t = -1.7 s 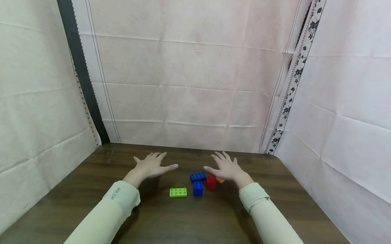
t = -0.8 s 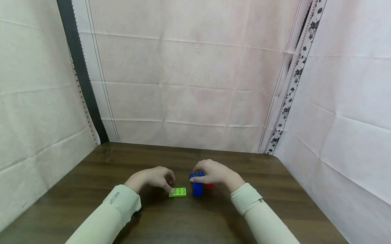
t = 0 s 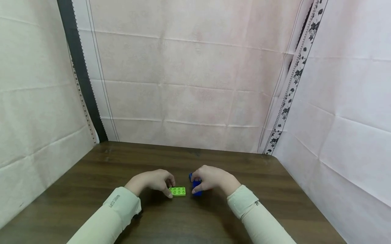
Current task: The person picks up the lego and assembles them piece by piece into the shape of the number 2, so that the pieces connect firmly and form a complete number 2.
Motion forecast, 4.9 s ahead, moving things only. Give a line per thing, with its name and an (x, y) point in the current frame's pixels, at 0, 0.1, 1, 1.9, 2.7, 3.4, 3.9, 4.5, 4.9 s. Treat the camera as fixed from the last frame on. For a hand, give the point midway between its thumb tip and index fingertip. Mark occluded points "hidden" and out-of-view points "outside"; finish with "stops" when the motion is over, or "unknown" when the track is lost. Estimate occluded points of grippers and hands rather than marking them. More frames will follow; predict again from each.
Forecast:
small square blue lego brick: (197, 188) (197, 187) (180, 181) (176, 184) stops
right hand: (191, 187) (192, 188) (177, 183) (172, 187) (170, 187) stops

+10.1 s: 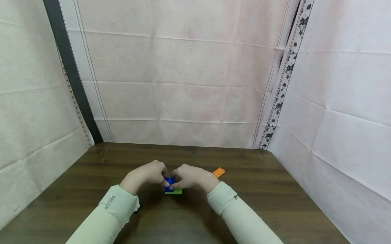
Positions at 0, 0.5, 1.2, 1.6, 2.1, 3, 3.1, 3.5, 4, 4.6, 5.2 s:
long blue lego brick: hidden hidden (193, 174) (192, 173) (190, 173) (187, 171) (187, 171) (186, 171) (185, 171) (181, 171) (176, 173)
right hand: (169, 185) (175, 178) (189, 171) (190, 174) (187, 173) (184, 173) (184, 173) (183, 172) (181, 173) (178, 173) (173, 176)

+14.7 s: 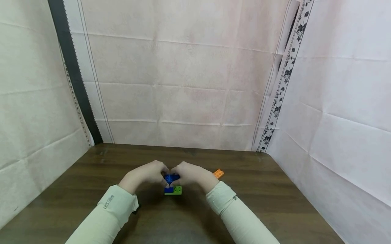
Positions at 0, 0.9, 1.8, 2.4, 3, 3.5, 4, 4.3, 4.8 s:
right hand: (169, 182) (171, 182) (174, 182) (176, 182) (178, 181) (184, 178) (194, 175) (197, 176) (199, 180)

